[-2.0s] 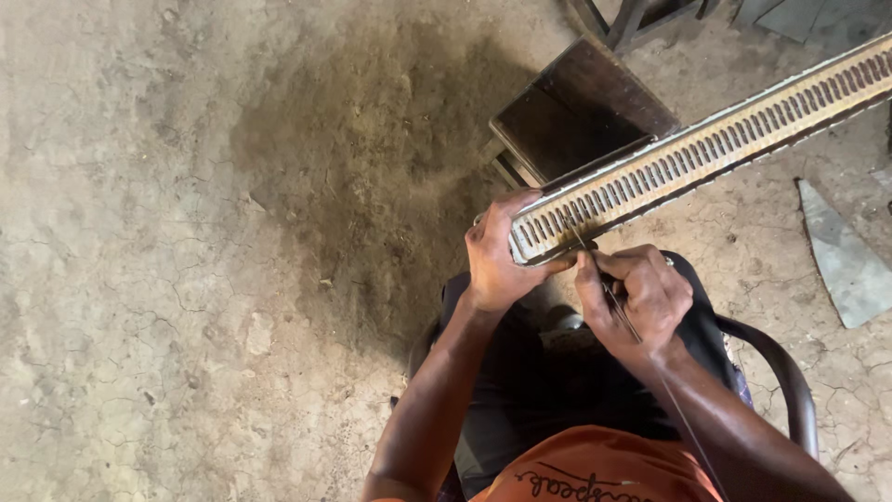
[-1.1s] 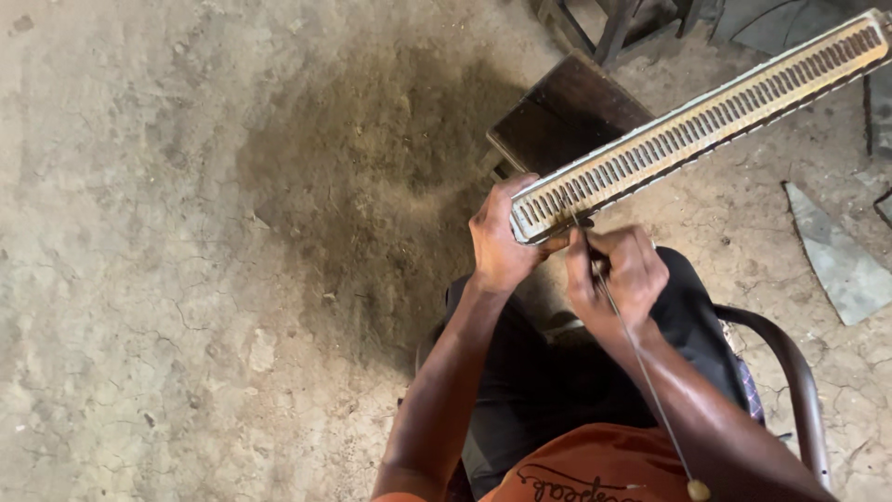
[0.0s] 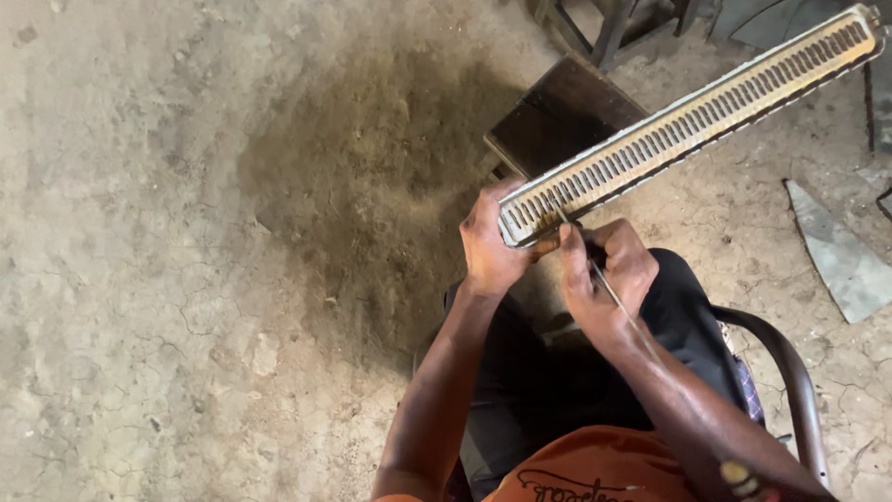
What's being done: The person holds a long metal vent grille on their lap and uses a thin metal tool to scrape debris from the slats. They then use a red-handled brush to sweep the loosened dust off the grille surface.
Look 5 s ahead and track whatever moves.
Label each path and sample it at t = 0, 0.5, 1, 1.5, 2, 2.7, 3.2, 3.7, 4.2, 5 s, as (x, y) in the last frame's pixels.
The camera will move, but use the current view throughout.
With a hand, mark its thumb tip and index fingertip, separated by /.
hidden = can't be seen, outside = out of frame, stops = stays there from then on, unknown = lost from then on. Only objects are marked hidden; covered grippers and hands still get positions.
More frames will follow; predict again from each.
long slotted metal grille: (690, 124) (689, 127) (691, 127) (684, 121) (688, 128) (678, 134) (676, 147) (679, 140) (682, 144) (688, 148)
thin metal tool with red handle: (643, 339) (646, 345) (635, 348) (648, 342) (657, 336) (661, 328) (636, 356) (617, 355) (621, 362) (625, 367)
right hand: (567, 229)/(590, 248) (569, 224)/(591, 250) (575, 232)/(573, 267) (580, 231)/(570, 259) (579, 226)/(566, 259) (572, 224)/(567, 261) (563, 255)/(571, 276) (555, 242)/(560, 266) (559, 243)/(568, 271) (555, 248)/(570, 274)

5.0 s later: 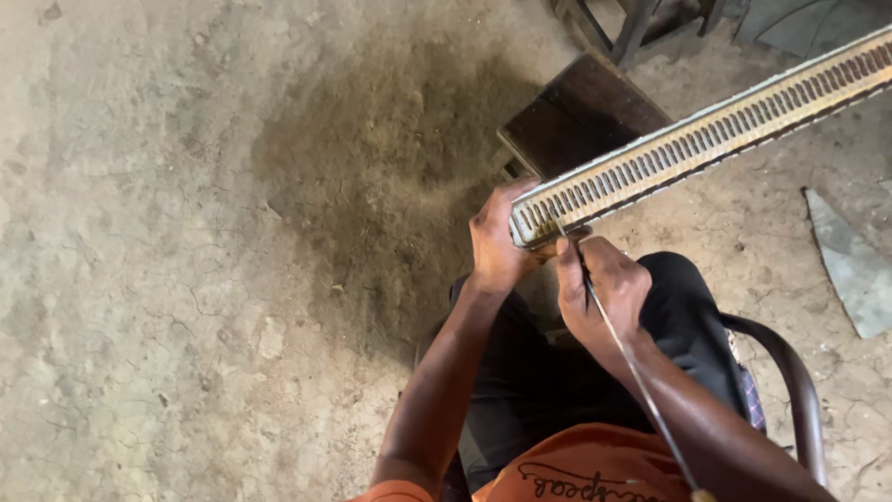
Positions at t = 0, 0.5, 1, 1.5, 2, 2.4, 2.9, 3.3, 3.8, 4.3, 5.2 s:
long slotted metal grille: (711, 135) (714, 129) (707, 125) (706, 135) (698, 129) (700, 135) (698, 139) (696, 143) (693, 158) (660, 171) (633, 163)
thin metal tool with red handle: (631, 365) (628, 358) (643, 338) (641, 354) (744, 355) (744, 328) (749, 315) (711, 311) (699, 332) (671, 333) (706, 347)
left hand: (573, 227)/(530, 182) (572, 227)/(529, 179) (569, 225)/(528, 177) (565, 229)/(524, 179) (570, 230)/(517, 178) (565, 236)/(516, 181) (559, 242)/(508, 185) (558, 244)/(508, 185) (550, 248)/(504, 188) (517, 225)/(477, 168) (535, 225)/(503, 173)
right hand: (563, 239)/(578, 268) (561, 231)/(568, 245) (559, 221)/(576, 245) (559, 228)/(575, 252) (638, 235)/(635, 237) (646, 225)/(650, 252) (646, 209)/(652, 240) (638, 207)/(643, 229) (632, 223)/(639, 247) (600, 222)/(610, 241) (623, 255)/(621, 271)

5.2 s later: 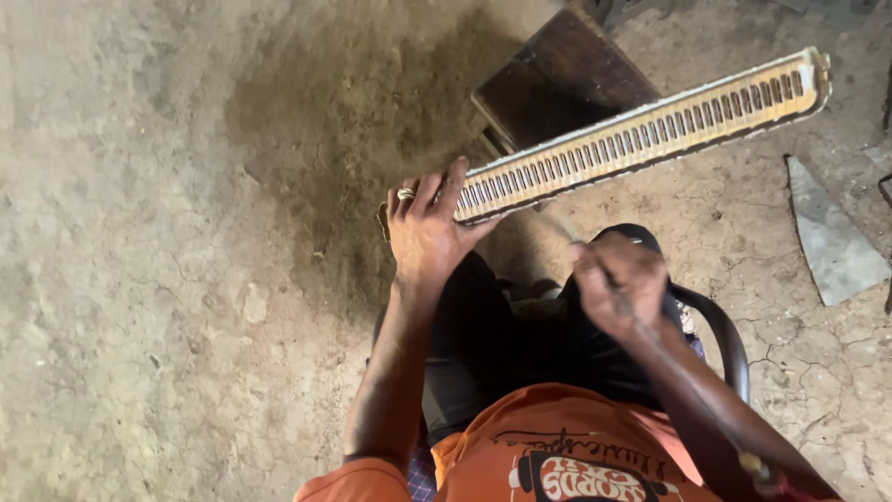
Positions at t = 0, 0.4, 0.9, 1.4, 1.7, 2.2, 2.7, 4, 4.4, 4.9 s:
long slotted metal grille: (596, 153) (602, 165) (601, 173) (597, 176) (590, 181) stops
thin metal tool with red handle: (655, 346) (706, 337) (671, 328) (671, 332) (697, 330) (686, 335) (677, 330) (729, 305) (711, 315) (684, 332)
left hand: (497, 215)/(461, 163) (502, 220)/(466, 170) (503, 227)/(467, 175) (490, 225)/(463, 175) (484, 227)/(459, 177) (479, 226)/(456, 178) (479, 228)/(453, 177) (558, 224)/(532, 147) (554, 222)/(528, 148) (555, 224)/(526, 152)
right hand: (581, 251)/(582, 265) (627, 220)/(641, 248) (613, 211)/(624, 236) (606, 220)/(616, 234) (609, 230)/(623, 240) (604, 229)/(617, 238) (604, 231)/(616, 238) (615, 195)/(617, 184) (616, 209)/(617, 192) (610, 227)/(613, 206)

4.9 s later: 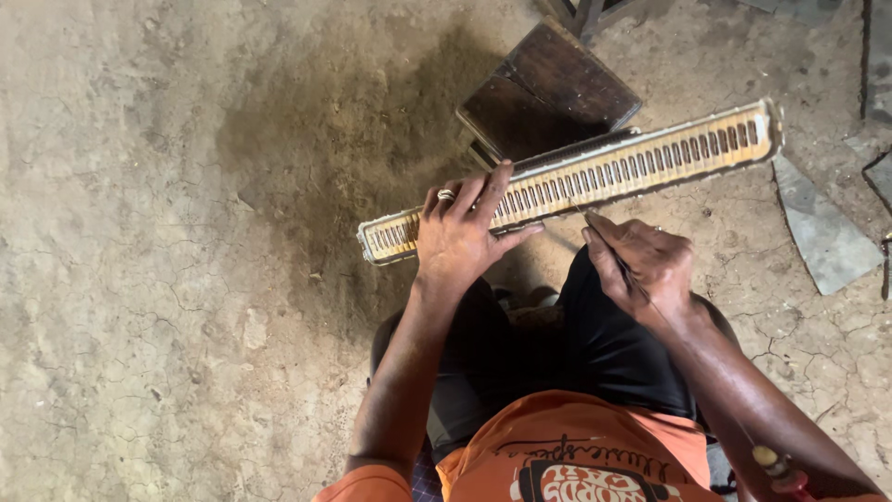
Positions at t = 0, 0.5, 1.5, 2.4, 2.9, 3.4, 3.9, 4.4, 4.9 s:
thin metal tool with red handle: (672, 332) (657, 332) (662, 330) (679, 332) (671, 322) (690, 329) (684, 329) (694, 333) (693, 331)
right hand: (593, 232)/(594, 211) (585, 226)/(588, 203) (591, 225)/(593, 197) (598, 225)/(604, 205) (597, 214)/(601, 192) (605, 220)/(609, 198) (608, 220)/(612, 204) stops

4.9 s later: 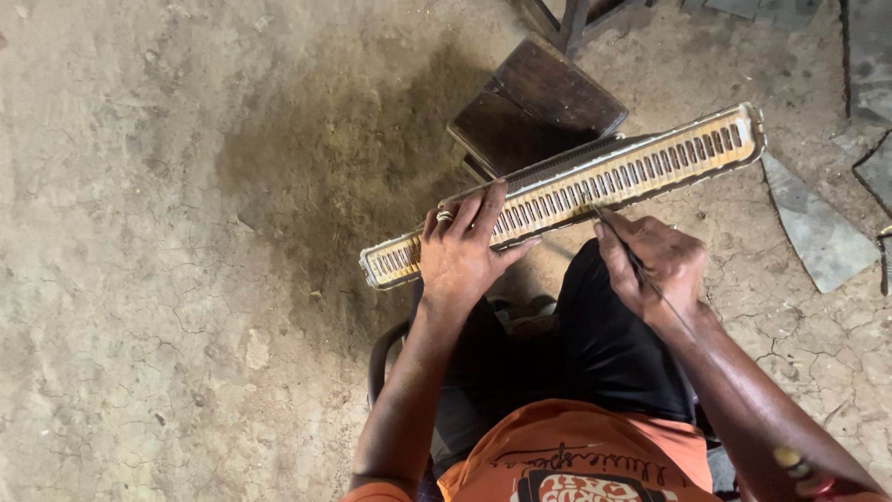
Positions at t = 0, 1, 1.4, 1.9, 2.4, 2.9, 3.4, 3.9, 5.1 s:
thin metal tool with red handle: (689, 332) (679, 345) (662, 335) (662, 333) (670, 335) (659, 320) (685, 341) (714, 338) (717, 325)
right hand: (603, 224)/(605, 206) (589, 238)/(591, 221) (586, 228)/(590, 207) (589, 230)/(591, 210) (588, 227)/(589, 207) (584, 221)/(587, 201) (593, 235)/(591, 223) (627, 224)/(628, 210) (622, 217)/(623, 201)

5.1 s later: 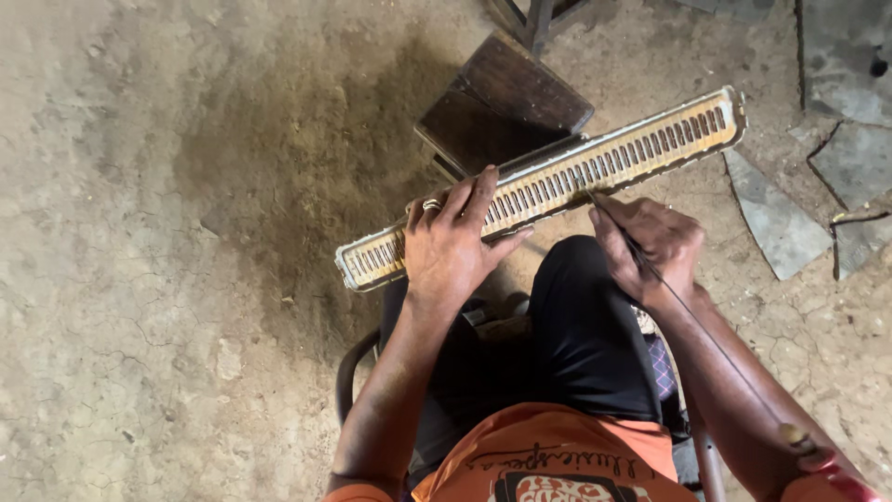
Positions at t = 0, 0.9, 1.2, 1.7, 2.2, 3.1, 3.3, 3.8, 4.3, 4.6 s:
thin metal tool with red handle: (693, 317) (674, 310) (688, 318) (715, 322) (708, 307) (668, 314) (669, 325) (669, 310) (675, 326) (690, 325)
right hand: (600, 212)/(601, 196) (596, 208)/(598, 191) (598, 211)/(597, 198) (625, 210)/(627, 196) (625, 201)/(626, 188) (584, 210)/(583, 212) (583, 220)/(584, 205) (582, 206)/(584, 191) (584, 215)/(585, 203) (586, 218)/(586, 206)

